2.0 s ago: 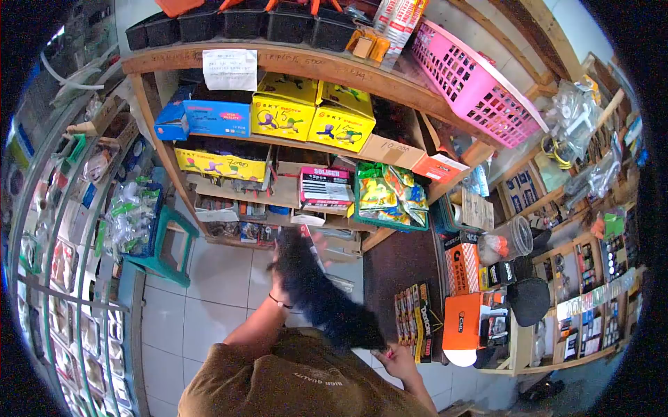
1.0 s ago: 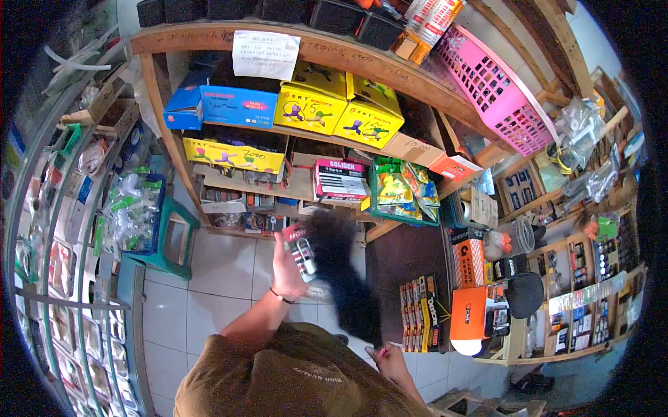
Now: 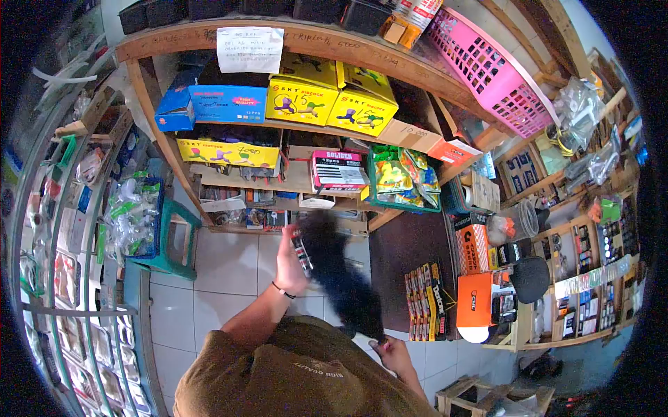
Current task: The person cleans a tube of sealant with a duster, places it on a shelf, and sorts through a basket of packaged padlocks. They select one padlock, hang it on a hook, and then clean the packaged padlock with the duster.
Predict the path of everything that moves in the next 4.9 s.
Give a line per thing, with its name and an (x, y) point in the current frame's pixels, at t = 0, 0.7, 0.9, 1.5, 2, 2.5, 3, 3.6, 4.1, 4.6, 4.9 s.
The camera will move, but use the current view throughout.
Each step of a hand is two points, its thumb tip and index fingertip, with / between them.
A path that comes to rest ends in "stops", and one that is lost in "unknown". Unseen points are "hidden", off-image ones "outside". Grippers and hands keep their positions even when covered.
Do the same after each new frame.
black feather duster with pink handle: (342, 281) (336, 286) (334, 282) (333, 279) (316, 291) (313, 295) (316, 299) (374, 303) (380, 312) (367, 263) (342, 251)
padlock in red and white blister pack: (301, 250) (289, 232) (290, 230) (295, 224) (308, 233) (312, 237) (318, 248) (340, 297) (355, 296) (330, 218) (318, 191)
left hand: (285, 227)/(313, 219) (291, 227)/(297, 224) (298, 226)/(315, 220) (293, 220)/(315, 214) (274, 216)/(319, 211) (274, 219)/(323, 212) (286, 231)/(329, 225) (314, 271)/(357, 259) (333, 268)/(375, 263) (309, 185)/(355, 185) (309, 159)/(352, 163)
right hand: (368, 348)/(380, 353) (366, 356)/(377, 361) (366, 353)/(377, 361) (363, 348)/(375, 356) (359, 348)/(371, 354) (359, 352)/(368, 354) (358, 360)/(366, 358) (374, 378)/(379, 379) (371, 385)/(375, 384) (359, 344)/(362, 343) (335, 329)/(346, 341)

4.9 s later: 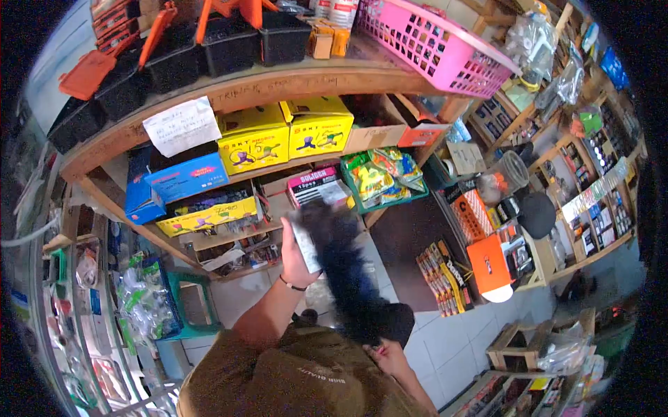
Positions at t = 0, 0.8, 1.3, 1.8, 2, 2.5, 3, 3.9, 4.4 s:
black feather duster with pink handle: (348, 275) (341, 253) (349, 248) (342, 247) (317, 255) (320, 252) (315, 245) (283, 126) (287, 132)
padlock in red and white blister pack: (305, 244) (288, 229) (294, 216) (289, 223) (270, 229) (268, 233) (261, 240) (272, 304) (277, 296)
left hand: (284, 216)/(326, 204) (266, 209)/(296, 193) (264, 200)/(296, 183) (261, 206)/(293, 183) (253, 211)/(288, 190) (255, 212)/(281, 195) (230, 231)/(266, 208) (247, 294)/(271, 285) (266, 286)/(273, 278)
right hand: (367, 346)/(380, 353) (368, 325)/(380, 331) (366, 323)/(380, 330) (365, 319)/(383, 327) (363, 318)/(379, 323) (358, 316)/(375, 322) (358, 312)/(376, 317) (301, 166)/(304, 143) (285, 145)/(289, 132)

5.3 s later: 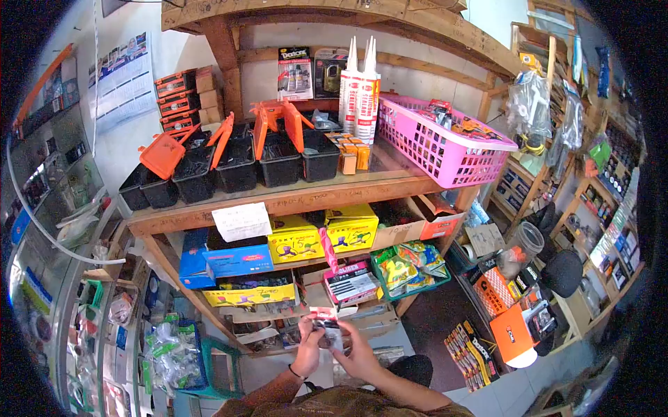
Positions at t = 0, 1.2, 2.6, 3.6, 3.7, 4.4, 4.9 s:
padlock in red and white blister pack: (327, 329) (392, 340) (448, 27) outside outside (408, 1) (381, 7)
left hand: (320, 328)/(315, 315) (384, 355)/(372, 324) (452, 33)/outside outside outside (407, 1)/outside (379, 8)/outside
right hand: (332, 350)/(340, 322) (403, 375)/(418, 325) (470, 81)/(476, 13) (453, 27)/outside (454, 27)/outside (426, 46)/(431, 4) (393, 42)/(397, 6)

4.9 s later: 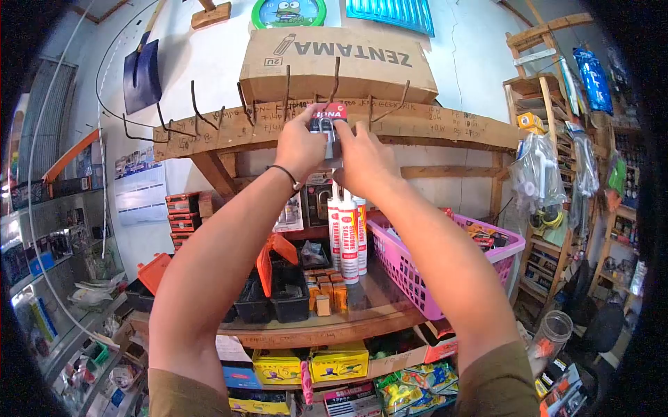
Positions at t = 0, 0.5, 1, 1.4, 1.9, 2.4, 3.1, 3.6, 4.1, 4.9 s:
padlock in red and white blister pack: (330, 131) (319, 136) (319, 141) stops
left hand: (324, 136)/(322, 107) (308, 141)/(304, 113) (304, 151)/(296, 125) (338, 318)/(342, 299) outside outside outside (341, 330)/(294, 280) (416, 222)/(370, 154) (468, 242)/(458, 246)
right hand: (344, 174)/(342, 128) (335, 156)/(330, 133) (331, 199)/(344, 156) (375, 383)/(373, 358) outside outside outside outside outside/(492, 412) (491, 222)/(485, 213)

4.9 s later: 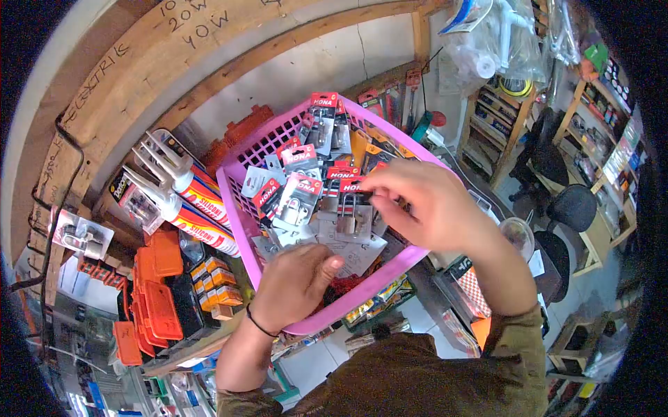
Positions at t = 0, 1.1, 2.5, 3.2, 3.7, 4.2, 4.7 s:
black feather duster with pink handle: hidden hidden outside outside outside outside (385, 411)
padlock in red and white blister pack: (355, 208) (352, 303) (307, 411) (373, 407) (360, 401) (364, 392) (367, 386)
left hand: (338, 260)/(327, 255) (239, 394)/(263, 334) outside outside outside outside/(366, 413) outside/(364, 409)
right hand: (388, 208)/(376, 188) (307, 355)/(303, 334) outside outside outside stops

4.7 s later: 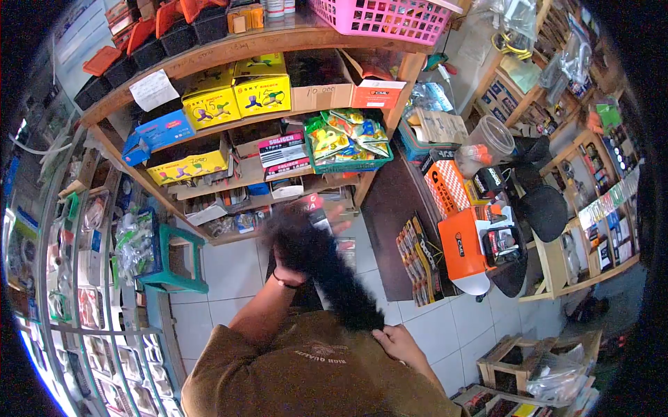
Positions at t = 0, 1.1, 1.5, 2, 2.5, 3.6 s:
black feather duster with pink handle: (326, 271) (320, 280) (351, 260) (321, 273) (314, 290) (315, 279)
padlock in red and white blister pack: (315, 219) (314, 227) (301, 239) (313, 231) (301, 233) (302, 228)
left hand: (283, 212)/(319, 200) (280, 217)/(318, 206) (284, 220)/(320, 206) (275, 219)/(309, 203) (275, 217)/(308, 207) (263, 214)/(303, 202)

